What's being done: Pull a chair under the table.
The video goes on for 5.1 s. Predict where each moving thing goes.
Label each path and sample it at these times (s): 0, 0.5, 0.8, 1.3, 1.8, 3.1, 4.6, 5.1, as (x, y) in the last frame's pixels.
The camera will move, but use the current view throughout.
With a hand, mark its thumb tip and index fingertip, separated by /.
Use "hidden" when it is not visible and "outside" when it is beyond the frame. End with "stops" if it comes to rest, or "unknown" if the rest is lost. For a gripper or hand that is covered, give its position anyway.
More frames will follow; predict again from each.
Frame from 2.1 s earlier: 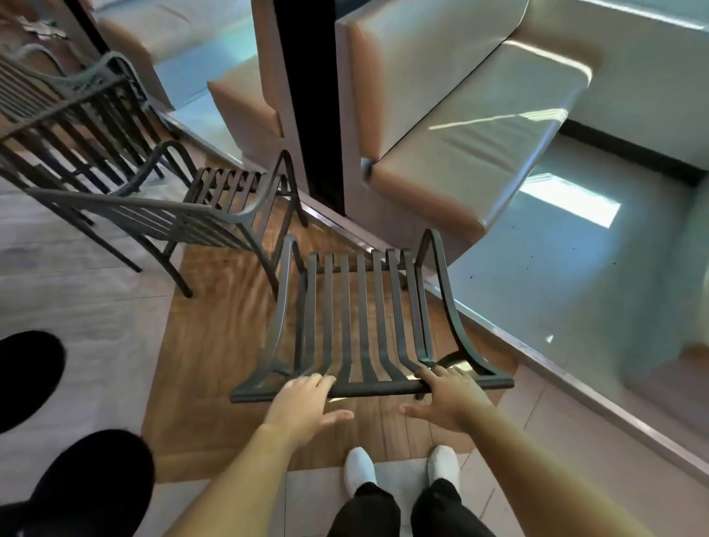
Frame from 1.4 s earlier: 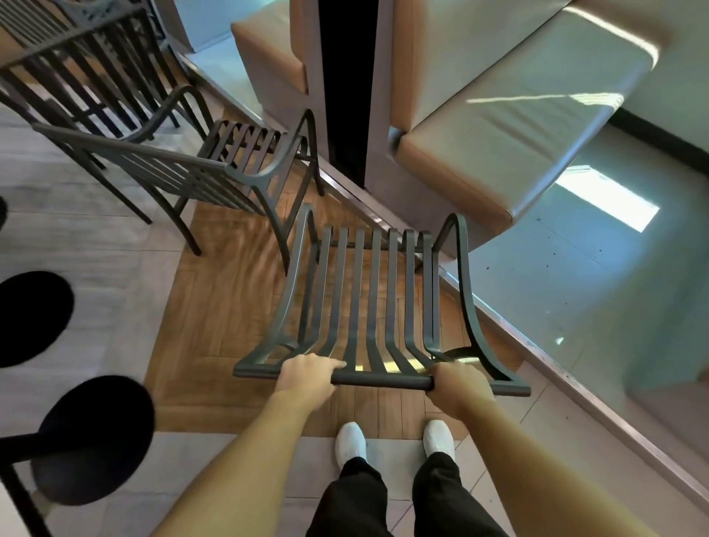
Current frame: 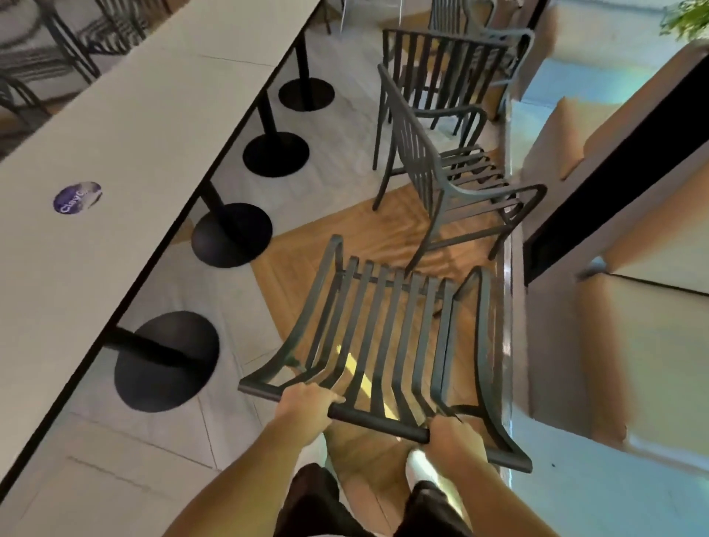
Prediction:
dark gray slatted armchair: (388, 349) (378, 365) (378, 360) (379, 347) (372, 343) (332, 367) (211, 379) (204, 279)
left hand: (336, 410)/(343, 390) (356, 459)/(362, 434) (364, 462)/(371, 435) (404, 432)/(398, 413) (421, 420)/(414, 409) (423, 417)/(408, 405) (216, 434)/(208, 415) (233, 331)/(228, 347)
right hand: (428, 436)/(424, 436) (452, 448)/(449, 438) (463, 437)/(458, 422) (479, 391)/(475, 377) (484, 358)/(474, 353) (440, 329)/(430, 327) (260, 339)/(258, 335) (237, 286)/(245, 285)

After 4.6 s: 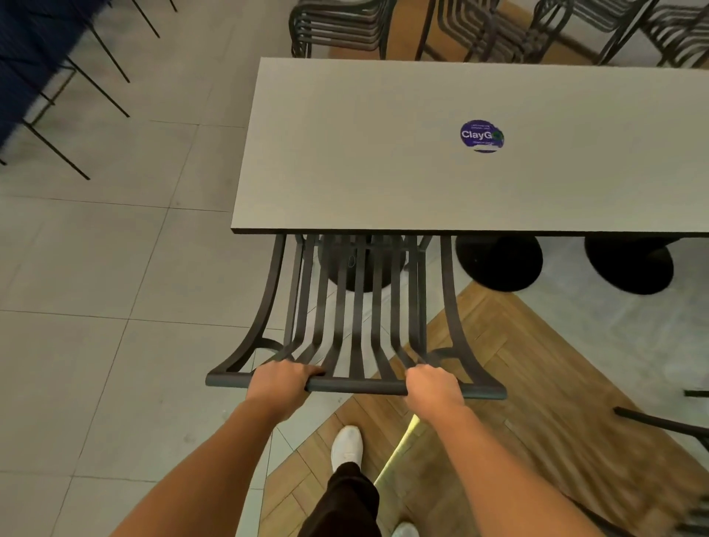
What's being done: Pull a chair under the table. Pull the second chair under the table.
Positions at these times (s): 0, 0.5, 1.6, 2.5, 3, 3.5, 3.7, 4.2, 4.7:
dark gray slatted armchair: (357, 312) (381, 301) stops
dark gray slatted armchair: (681, 493) (681, 493) (681, 493) (706, 532) (705, 533) outside outside outside outside
left hand: (312, 377)/(326, 359) (410, 369)/(391, 356) outside outside outside outside outside outside outside
right hand: (409, 389)/(412, 380) (461, 358)/(464, 355) outside outside outside outside outside outside outside

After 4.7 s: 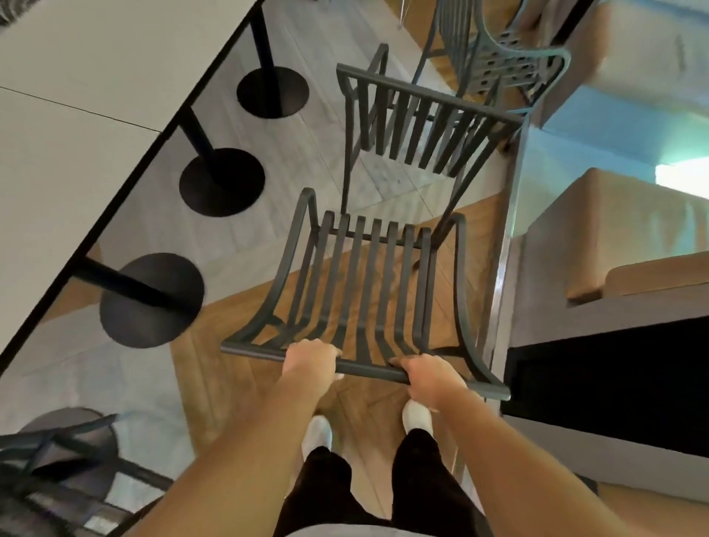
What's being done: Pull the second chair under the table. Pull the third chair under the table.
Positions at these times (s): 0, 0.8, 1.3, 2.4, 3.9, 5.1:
dark gray slatted armchair: (363, 299) (361, 328) (312, 374) (183, 343) (254, 188) (254, 188)
left hand: (339, 366)/(339, 346) (367, 407)/(367, 387) (349, 457)/(345, 437) (235, 395)/(232, 382) (267, 202)/(265, 210) (422, 91)/(428, 79)
right hand: (412, 378)/(389, 357) (444, 365)/(407, 362) (401, 370)/(370, 388) (275, 306)/(245, 330) (321, 183)/(326, 188) (452, 90)/(462, 97)

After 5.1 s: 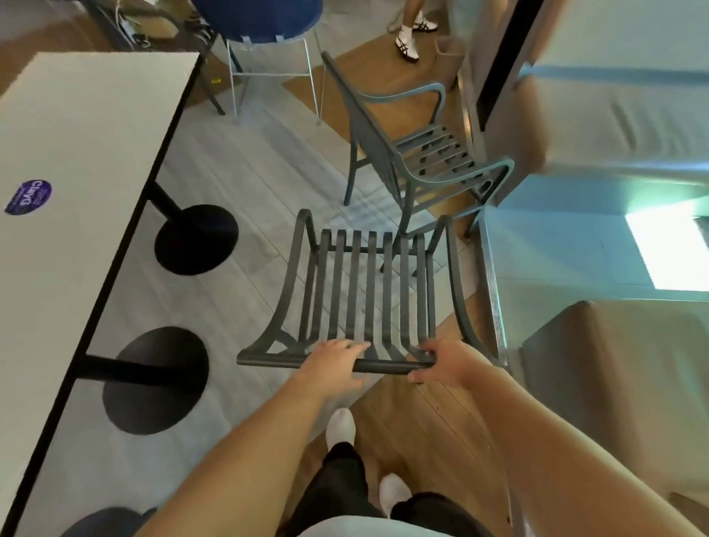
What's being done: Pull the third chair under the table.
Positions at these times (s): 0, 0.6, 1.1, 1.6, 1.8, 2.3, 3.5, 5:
dark gray slatted armchair: (368, 301) (371, 302) (363, 324) (336, 368) (329, 374) (311, 394) (200, 395) (272, 211)
left hand: (366, 377)/(368, 339) (342, 362)/(349, 354) (356, 406)/(361, 384) (370, 460)/(369, 458) (373, 467)/(370, 462) (376, 468)/(365, 439) (263, 425)/(255, 407) (300, 215)/(296, 232)
right hand: (407, 377)/(421, 349) (421, 373)/(414, 364) (437, 391)/(403, 377) (439, 401)/(404, 405) (431, 394)/(398, 404) (405, 362)/(378, 387) (271, 327)/(254, 352) (343, 170)/(356, 173)

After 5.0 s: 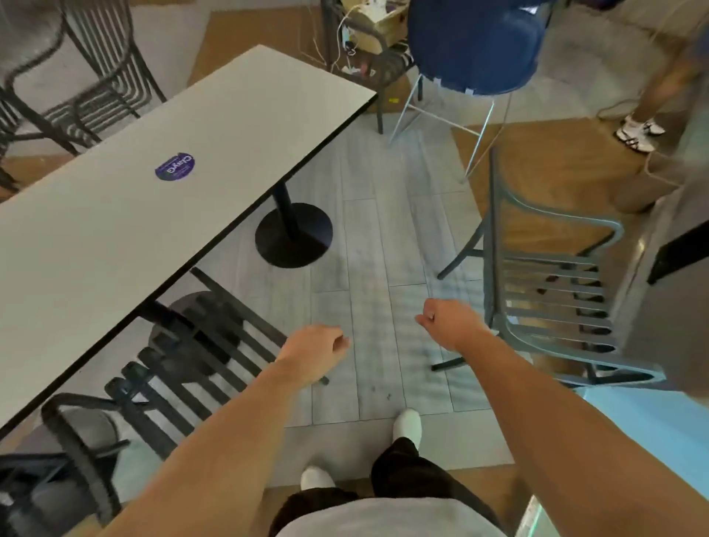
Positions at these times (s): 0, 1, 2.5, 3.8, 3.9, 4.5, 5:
dark gray slatted armchair: (537, 297) (537, 297) (506, 288) (439, 276) (434, 282) (402, 289) (383, 265)
left hand: (346, 339)/(330, 357) (496, 238)/(513, 217) (465, 235)/(467, 234) (469, 312)/(459, 312) (482, 324)/(463, 323) (459, 335)/(454, 330) (431, 293)/(427, 291)
right hand: (421, 313)/(435, 323) (523, 247)/(530, 271) (497, 296)/(493, 295) (538, 311)/(521, 304) (542, 309)/(527, 307) (525, 279)/(506, 285) (490, 238)/(472, 246)

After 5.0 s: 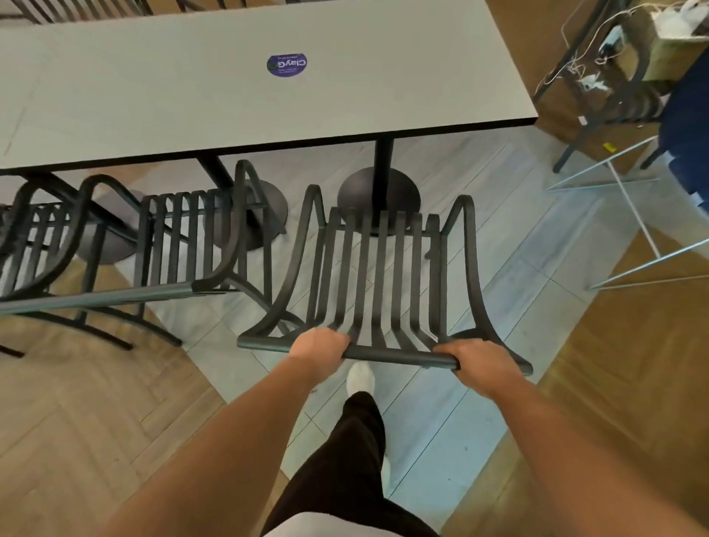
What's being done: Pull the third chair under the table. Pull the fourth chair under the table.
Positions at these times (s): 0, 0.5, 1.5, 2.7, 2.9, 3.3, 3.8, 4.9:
dark gray slatted armchair: (379, 288) (381, 240) (391, 228) (392, 223) (392, 223) (392, 223) (392, 223) hidden
left hand: (338, 351)/(343, 347) (363, 284)/(367, 284) (382, 262)/(381, 261) (613, 156)/(580, 167) (609, 117)/(581, 130) (589, 29)/(565, 47) outside/(539, 5) outside
right hand: (454, 364)/(431, 352) (475, 273)/(451, 263) (478, 253)/(458, 243) (653, 165)/(647, 171) (642, 123)/(638, 131) (621, 25)/(618, 39) outside/(571, 0) outside

